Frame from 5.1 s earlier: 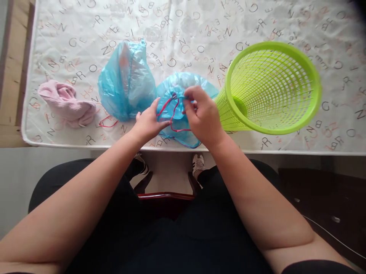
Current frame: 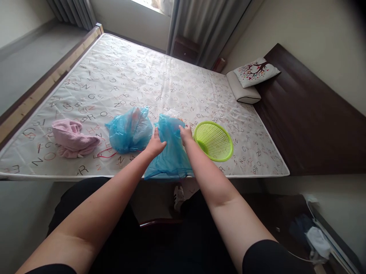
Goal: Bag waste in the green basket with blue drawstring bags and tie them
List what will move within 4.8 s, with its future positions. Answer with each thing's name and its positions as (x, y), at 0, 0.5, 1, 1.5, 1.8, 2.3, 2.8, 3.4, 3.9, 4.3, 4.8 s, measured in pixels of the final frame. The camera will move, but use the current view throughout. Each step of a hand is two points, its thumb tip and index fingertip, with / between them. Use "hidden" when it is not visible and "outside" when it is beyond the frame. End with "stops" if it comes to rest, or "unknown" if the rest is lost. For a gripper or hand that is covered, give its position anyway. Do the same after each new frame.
blue drawstring bag: (170, 148) (171, 150) (181, 168) (183, 167) (184, 159) stops
blue drawstring bag: (130, 131) (130, 131) (130, 131) (130, 131) (131, 132) (134, 149) (139, 157) (140, 157) (139, 155) stops
left hand: (166, 144)/(156, 128) (164, 156)/(165, 147) (152, 167)/(154, 158) (138, 165)/(142, 159) (132, 158)/(135, 154) (140, 154)/(137, 152) (147, 165)/(144, 160) (147, 158)/(148, 158) (143, 156)/(146, 156) (148, 158)/(150, 154) (144, 159)/(148, 158)
right hand: (178, 127)/(183, 124) (173, 156)/(176, 144) (182, 173)/(184, 163) (177, 175)/(177, 168) (173, 176)/(171, 170) (156, 168)/(153, 166) (157, 160)/(160, 159) (161, 156)/(165, 150) (156, 158)/(156, 158) (157, 157)/(159, 156) (155, 157)/(152, 159)

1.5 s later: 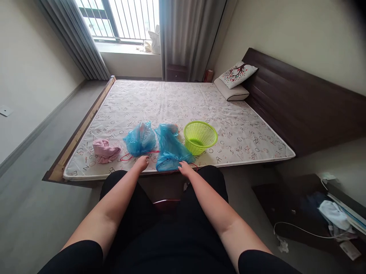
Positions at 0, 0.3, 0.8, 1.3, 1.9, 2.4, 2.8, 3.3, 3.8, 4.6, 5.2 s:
blue drawstring bag: (140, 140) (141, 140) (143, 149) (146, 153) stops
left hand: (149, 163)/(151, 159) (144, 159)/(146, 156) (148, 152)/(146, 152) (153, 158)/(151, 156) (153, 155)/(154, 155) (150, 153)/(152, 153) (153, 154)/(154, 151) (151, 156)/(154, 154) (151, 156)/(154, 154) (155, 156)/(156, 158) (153, 155)/(154, 156)
right hand: (179, 167)/(179, 163) (176, 169)/(175, 165) (161, 161)/(158, 160) (159, 154)/(162, 154) (161, 150)/(164, 147) (159, 153)/(158, 153) (159, 151)/(160, 151) (158, 153)/(156, 155) (157, 154)/(157, 155) (163, 152)/(161, 153) (161, 153)/(160, 153)

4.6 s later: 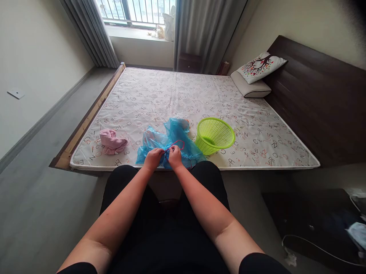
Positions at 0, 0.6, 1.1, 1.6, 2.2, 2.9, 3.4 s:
blue drawstring bag: (154, 145) (155, 145) (154, 146) (154, 145) (155, 145) (163, 152) (160, 153)
left hand: (163, 152)/(164, 153) (161, 150)/(161, 151) (162, 150)/(160, 151) (159, 148)/(158, 149) (162, 149)/(160, 147) (140, 140)/(141, 142) (149, 148)/(148, 149)
right hand: (171, 148)/(170, 149) (169, 149)/(169, 149) (166, 150)/(166, 150) (166, 149)/(164, 145) (169, 145)/(171, 147) (193, 145)/(195, 140) (163, 170)/(162, 171)

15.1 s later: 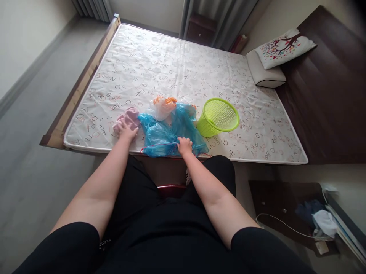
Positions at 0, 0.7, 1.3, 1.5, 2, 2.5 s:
blue drawstring bag: (188, 131) (184, 135) (187, 138) (183, 140) (194, 104) (184, 121)
blue drawstring bag: (158, 137) (149, 139) (151, 145) stops
pink cloth: (127, 122) (142, 135) stops
left hand: (140, 128)/(129, 120) (134, 135)/(120, 123) (183, 148)/(176, 133) (164, 143)/(165, 138) unknown
right hand: (178, 143)/(177, 140) (196, 141)/(193, 139) (201, 124)/(199, 125) (202, 129)/(203, 130) (263, 71)/(260, 79) (207, 111)/(212, 114)

